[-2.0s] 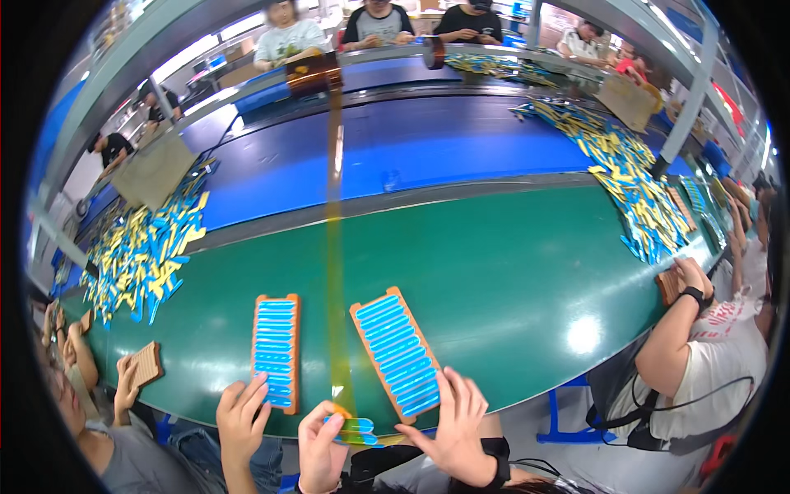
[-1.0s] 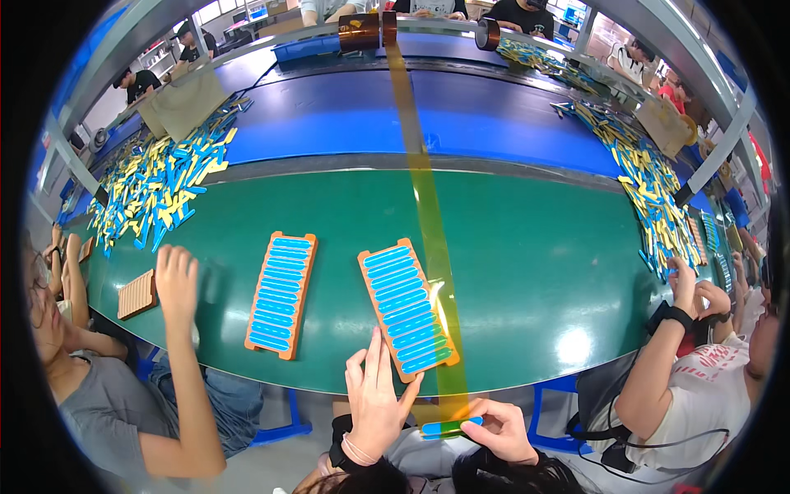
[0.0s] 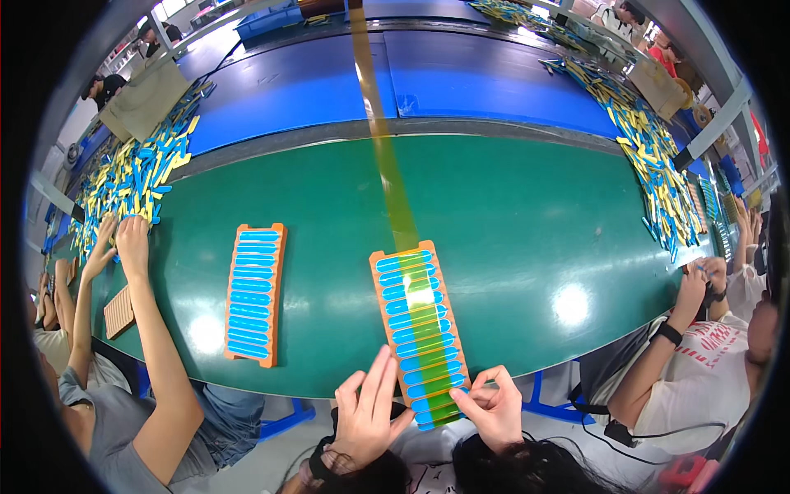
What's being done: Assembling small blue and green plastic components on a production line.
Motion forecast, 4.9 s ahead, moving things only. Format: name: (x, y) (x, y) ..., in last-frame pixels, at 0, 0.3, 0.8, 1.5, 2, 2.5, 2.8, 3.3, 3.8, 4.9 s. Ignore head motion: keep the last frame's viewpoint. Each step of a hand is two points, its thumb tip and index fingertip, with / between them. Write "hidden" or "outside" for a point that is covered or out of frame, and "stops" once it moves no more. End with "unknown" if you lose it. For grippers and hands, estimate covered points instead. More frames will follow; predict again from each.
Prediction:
orange slotted tray: (418, 325) (418, 325) (418, 325) (418, 325) (418, 325) (418, 325) (432, 333) (417, 322) (588, 172) (609, 165)
orange slotted tray: (255, 294) (255, 294) (255, 294) (255, 294) (255, 294) (255, 294) (255, 294) (255, 294) (255, 294) (315, 299)
amber tape strip with blue pieces: (438, 405) (438, 400) (428, 366) (419, 313) (425, 315) (424, 325) (386, 340) (345, 356) (338, 342) (426, 332)
left hand: (408, 402)/(393, 361) (407, 412)/(438, 400) (402, 419)/(431, 395) (399, 169)/(403, 171) (396, 194)/(393, 197) (374, 166)/(350, 123) (323, 215)/(361, 226) (304, 297)/(318, 266) (308, 305)/(325, 277) (357, 356)/(273, 323)
right hand: (456, 393)/(476, 386) (457, 392)/(477, 386) (443, 370)/(459, 349) (436, 369)/(447, 343) (409, 225)/(418, 198) (470, 279)/(475, 238) (412, 301)/(411, 239) (383, 321)/(383, 248) (566, 193)/(548, 175) (457, 258)/(445, 266)

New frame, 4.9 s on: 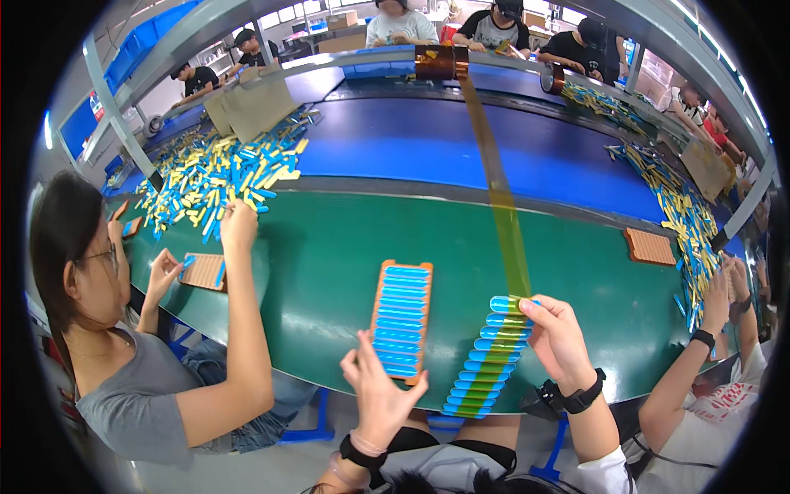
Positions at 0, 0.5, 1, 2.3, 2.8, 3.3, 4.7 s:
orange slotted tray: (401, 321) (441, 320) (472, 376) (482, 361) (482, 361) (482, 361) (395, 265)
amber tape strip with blue pieces: (494, 354) (464, 447) (474, 455) (475, 402) (484, 357) (470, 350) (485, 351)
left hand: (420, 376)/(361, 332) (418, 384)/(411, 349) (451, 445)/(441, 407) (451, 431)/(485, 419) (475, 272)/(447, 241) (480, 248)/(481, 250) (389, 250)/(393, 247)
right hand: (526, 302)/(516, 307) (477, 452)/(476, 445) (496, 443)/(507, 426) (513, 403)/(528, 393) (491, 403)/(507, 389) (484, 387)/(503, 365) (514, 305)/(502, 308)

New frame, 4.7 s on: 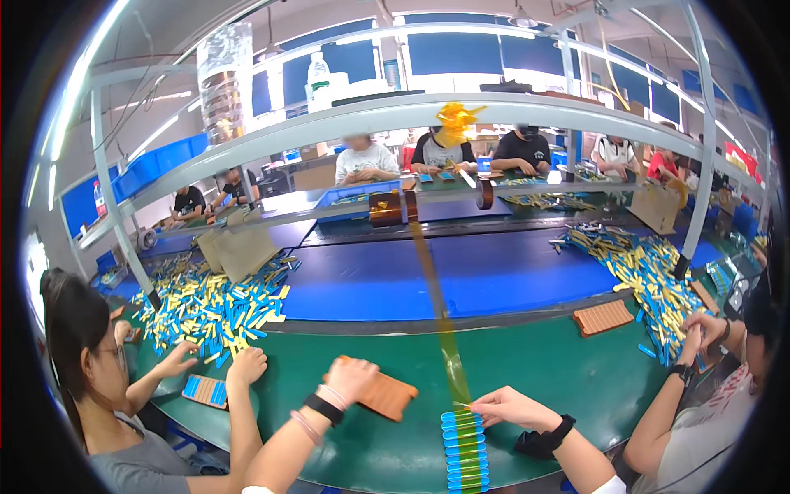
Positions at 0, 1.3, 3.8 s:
orange slotted tray: (373, 389) (328, 360) (328, 360)
left hand: (367, 378)/(370, 374) (231, 358)/(243, 361) outside
right hand: (474, 405)/(467, 410) (698, 326)/(703, 313) unknown

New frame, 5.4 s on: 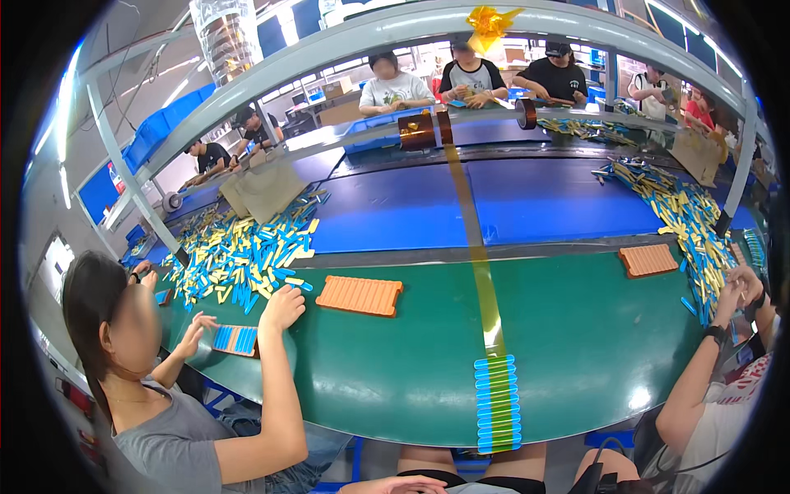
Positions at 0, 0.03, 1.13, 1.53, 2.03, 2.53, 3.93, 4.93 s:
amber tape strip with blue pieces: (497, 403) (497, 403) (490, 402) (484, 406) (484, 430) (490, 427) (484, 427) (479, 430)
left hand: outside/(445, 483) outside/(446, 484) (491, 353)/(494, 361) (486, 363)/(488, 366) (490, 413)/(489, 416) (494, 403)/(491, 409) (483, 409)/(484, 411) (473, 415)/(475, 415)
right hand: outside outside (501, 352)/(500, 361) (498, 360)/(493, 364) (503, 412)/(502, 414) (506, 401)/(505, 406) (497, 408)/(493, 410) (493, 415)/(489, 415)

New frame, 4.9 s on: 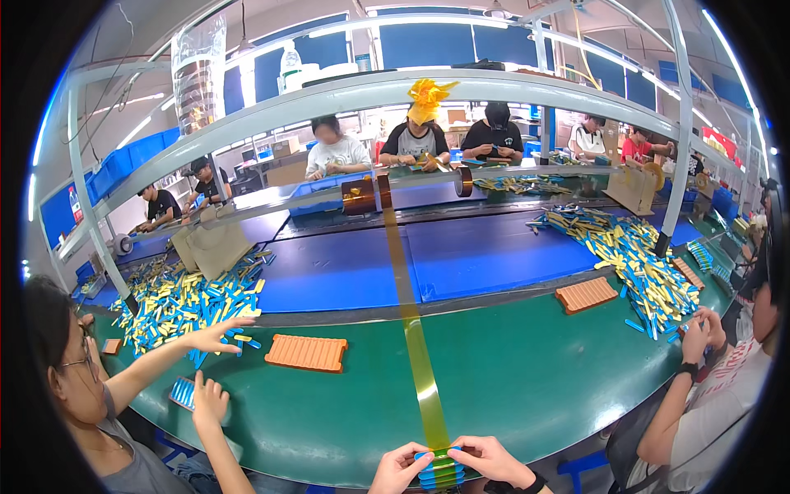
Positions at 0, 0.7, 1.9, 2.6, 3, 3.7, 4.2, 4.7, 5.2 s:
orange slotted tray: (191, 396) (191, 396) (404, 429) (408, 427) (408, 428) (408, 428) (408, 428) (408, 428) (422, 447)
amber tape strip with blue pieces: (441, 468) (440, 468) (487, 452) (490, 454) (488, 456) (483, 458) (482, 458) (456, 470) outside
left hand: (432, 455)/(434, 456) (430, 454)/(431, 453) (445, 470)/(369, 446) (439, 488)/(423, 454) outside/(433, 464) (412, 417)/(408, 373) (411, 411)/(403, 370) (405, 487)/(371, 451) outside/(405, 474)
right hand: (452, 454)/(449, 455) (446, 453)/(440, 451) (495, 433)/(494, 439) (496, 438)/(495, 440) (496, 440)/(495, 442) (489, 442)/(484, 444) (488, 441)/(483, 443) (464, 469)/(459, 469) outside/(465, 489)

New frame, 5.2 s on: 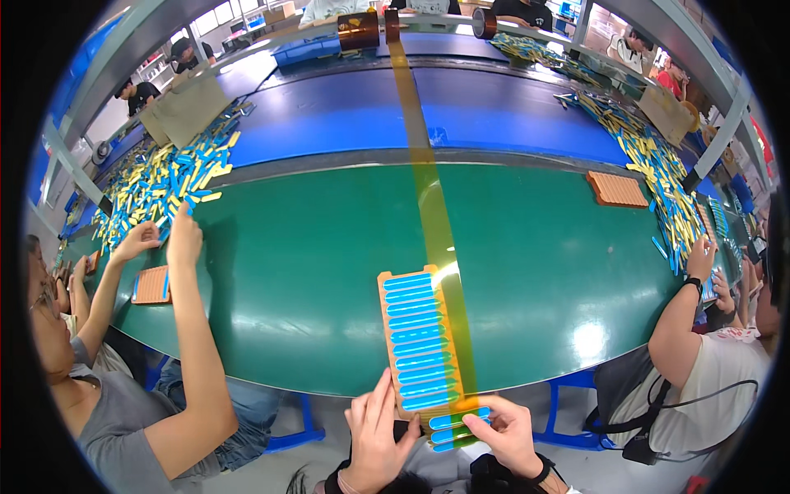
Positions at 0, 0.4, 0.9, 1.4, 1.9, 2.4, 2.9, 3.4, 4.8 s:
orange slotted tray: (420, 341) (444, 335) (448, 328) stops
amber tape strip with blue pieces: (459, 426) (458, 415) (457, 401) (452, 353) (452, 332) (450, 320) (451, 318) (476, 313) (459, 367)
left hand: (414, 418)/(395, 377) (440, 420)/(418, 374) (425, 408)/(435, 380) (427, 411)/(462, 398) (432, 263)/(410, 219) (435, 182)/(442, 189) (442, 173)/(450, 186) (415, 254)/(436, 229) (422, 314)/(416, 292)
right hand: (467, 418)/(465, 403) (478, 407)/(493, 394) (477, 400)/(497, 395) (511, 376)/(527, 369) (474, 370)/(488, 355) (463, 345)/(477, 324) (445, 231)/(465, 212) (498, 217)/(498, 239) (467, 359)/(457, 361)

